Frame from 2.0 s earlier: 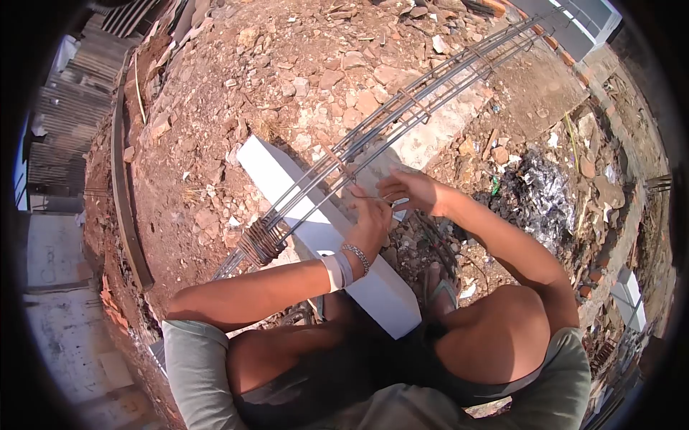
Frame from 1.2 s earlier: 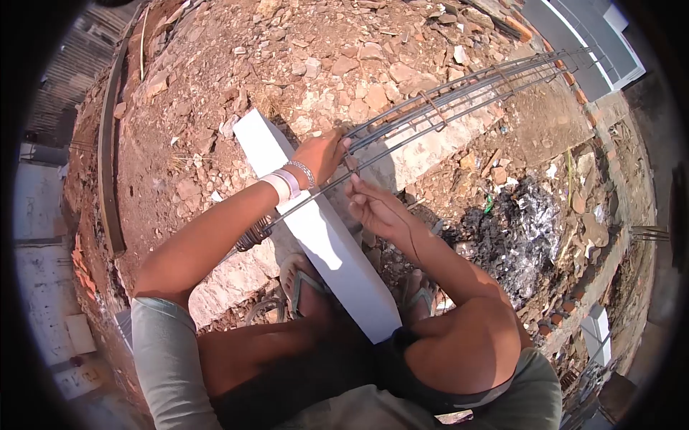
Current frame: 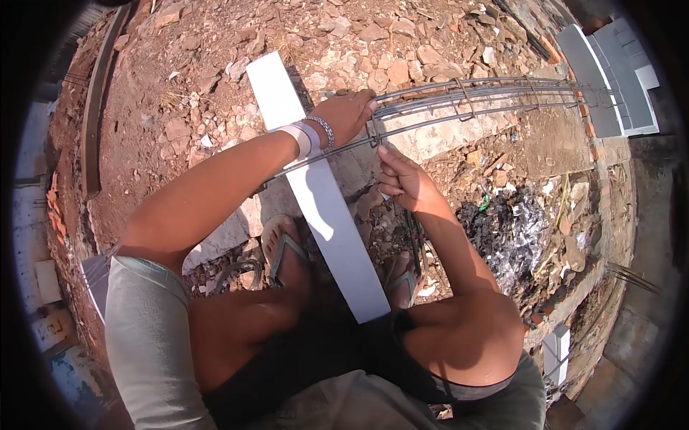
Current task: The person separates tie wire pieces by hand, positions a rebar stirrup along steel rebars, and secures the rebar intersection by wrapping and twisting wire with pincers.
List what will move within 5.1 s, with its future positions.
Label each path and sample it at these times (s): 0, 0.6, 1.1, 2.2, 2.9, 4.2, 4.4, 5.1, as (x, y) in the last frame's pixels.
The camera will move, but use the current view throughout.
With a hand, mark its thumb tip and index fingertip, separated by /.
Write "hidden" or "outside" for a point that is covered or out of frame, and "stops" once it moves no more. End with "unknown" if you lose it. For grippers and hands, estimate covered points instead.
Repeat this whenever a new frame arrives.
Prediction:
steel pincers with red-marked handles: (413, 232) (412, 232) (427, 209) (382, 202) (395, 199) (415, 193) (416, 202) (413, 209)
thin tie wire piece: (379, 145) (388, 156) (388, 156) (370, 143) (377, 146) (391, 148) (400, 154) (372, 146)
left hand: (373, 105)/(370, 96) (374, 105)/(368, 97) (376, 109)/(364, 101) (381, 117)/(363, 103) (379, 115)/(363, 103) (378, 122)/(371, 155) (388, 126)/(389, 157) (397, 150)/(400, 164)
right hand: (385, 149)/(380, 160) (409, 241)/(423, 234) (430, 232)/(432, 220) (408, 242)/(401, 219) (406, 216)/(400, 211) (413, 227)/(419, 210) (408, 228)/(416, 212) (469, 191)/(456, 175)

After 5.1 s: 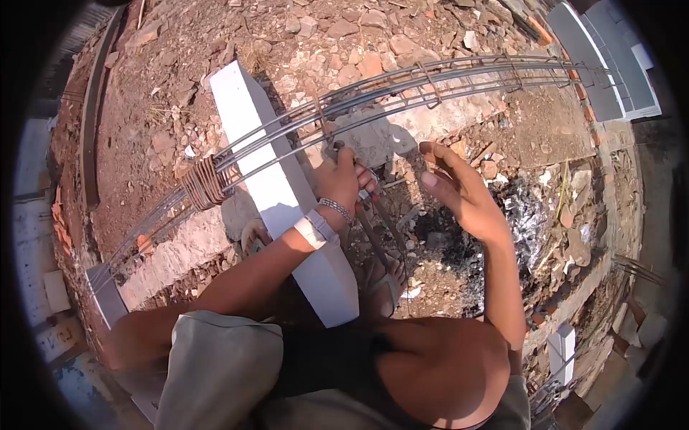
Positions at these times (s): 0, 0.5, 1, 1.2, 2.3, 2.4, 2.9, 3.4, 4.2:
steel pincers with red-marked handles: (368, 209) (358, 191) (377, 175) (375, 176) (386, 152) (386, 154) (385, 144) (389, 125) (385, 158)
thin tie wire piece: (332, 145) (331, 141) (336, 140) (338, 140) (337, 139) (337, 139) (335, 139) (346, 137) (336, 141)
left hand: (350, 146)/(354, 161) (348, 145)/(352, 160) (379, 150)/(378, 165) (364, 139)/(373, 162) (361, 126)/(372, 135) (361, 138)/(365, 143) (322, 90)/(310, 112) (321, 90)/(309, 110) (361, 166)/(325, 147)
right hand: (419, 186)/(413, 169) (372, 213)/(355, 229) (393, 193)/(403, 182) (385, 207)/(399, 187) (406, 174)/(414, 154) (412, 160)/(417, 152) (420, 142)/(422, 135) (422, 115)/(410, 107) (417, 173)/(411, 146)

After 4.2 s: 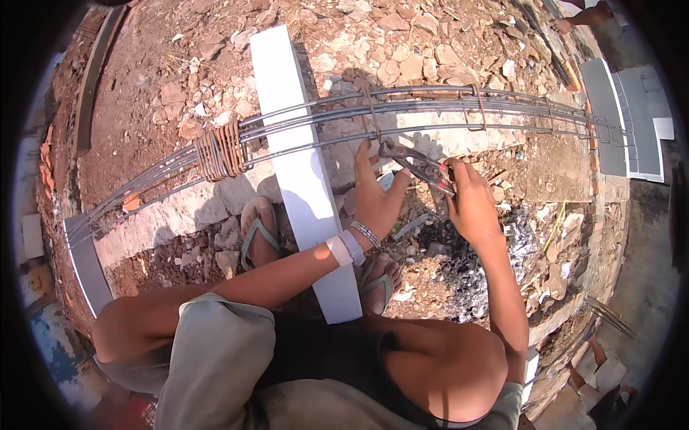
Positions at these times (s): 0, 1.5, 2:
steel pincers with red-marked handles: (426, 171) (413, 183) (435, 178)
thin tie wire piece: (380, 141) (383, 147) (380, 161)
left hand: (404, 173)/(368, 144) (395, 175)/(395, 168) (381, 179)/(382, 177)
right hand: (452, 192)/(455, 167) (412, 191)/(404, 195) (430, 183)/(422, 189)

